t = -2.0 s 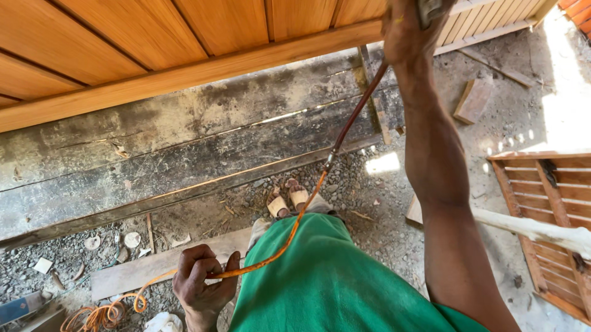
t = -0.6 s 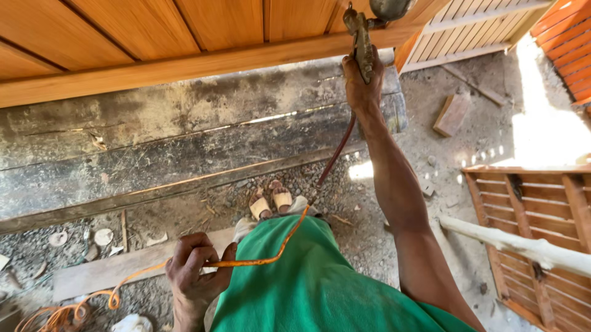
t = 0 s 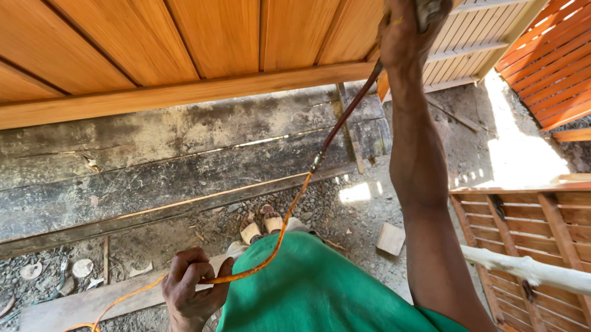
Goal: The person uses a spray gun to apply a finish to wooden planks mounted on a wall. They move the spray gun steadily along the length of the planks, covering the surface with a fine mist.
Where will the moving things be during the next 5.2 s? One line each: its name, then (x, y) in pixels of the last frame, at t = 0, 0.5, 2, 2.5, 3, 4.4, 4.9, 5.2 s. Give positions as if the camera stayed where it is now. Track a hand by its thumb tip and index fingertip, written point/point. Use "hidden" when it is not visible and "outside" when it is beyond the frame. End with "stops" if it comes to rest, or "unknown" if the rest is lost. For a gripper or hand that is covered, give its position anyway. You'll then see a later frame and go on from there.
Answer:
metal spray gun with paint cup: (428, 12) (432, 27) (409, 38) hidden hidden (480, 52) outside (489, 1)
orange air hose: (254, 269) (253, 278) (255, 278) (249, 273) (246, 277) (309, 251) (312, 226) (314, 238)
left hand: (230, 259)/(210, 271) (230, 266)/(208, 278) (231, 261)/(210, 271) (229, 265)/(206, 276) (226, 266)/(205, 273) (292, 242)/(280, 251) (297, 220)/(284, 230) (300, 230)/(285, 241)
right hand: outside/(395, 9) (401, 19)/(400, 27) (387, 38)/(385, 50) unknown

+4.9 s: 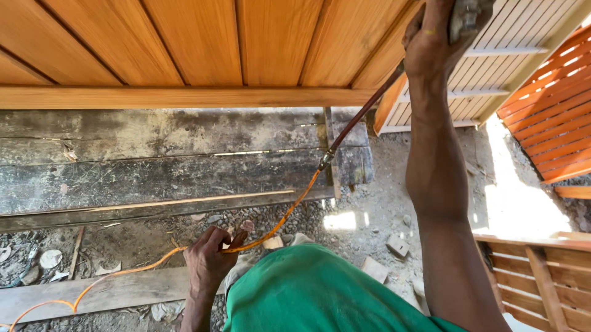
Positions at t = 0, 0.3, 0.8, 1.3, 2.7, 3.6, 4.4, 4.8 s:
metal spray gun with paint cup: (465, 18) (434, 38) (370, 82) (333, 111) (494, 6) (358, 102) (391, 84) outside
orange air hose: (257, 243) (256, 255) (259, 276) (261, 283) (231, 276) (179, 279) (216, 264) (224, 252)
left hand: (243, 233)/(227, 242) (244, 244)/(225, 253) (239, 262)/(219, 271) (242, 274)/(224, 284) (212, 268)/(190, 277) (164, 273)/(147, 277) (200, 252)/(183, 253) (209, 242)/(190, 244)
right hand: outside/(438, 1) (408, 14)/(406, 27) (354, 88)/(357, 87) (325, 122)/(329, 126) outside (346, 112)/(348, 121) (376, 91)/(376, 106) (455, 6)/(450, 23)

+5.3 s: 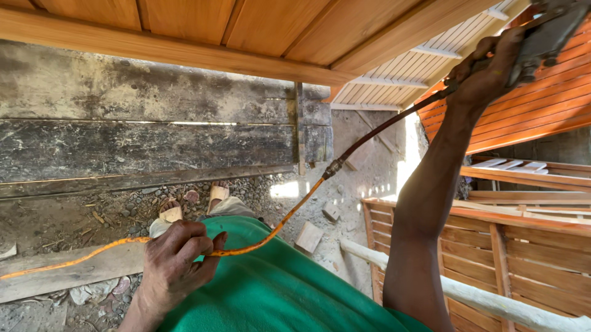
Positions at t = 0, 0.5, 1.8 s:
metal spray gun with paint cup: (545, 39) (432, 81) (393, 92)
orange air hose: (248, 250) (252, 256) (261, 257)
left hand: (225, 240)/(206, 245) (231, 244)/(216, 248) (238, 241)/(224, 244)
right hand: (521, 36)/(495, 39) (411, 85)/(406, 93) (374, 98)/(373, 106)

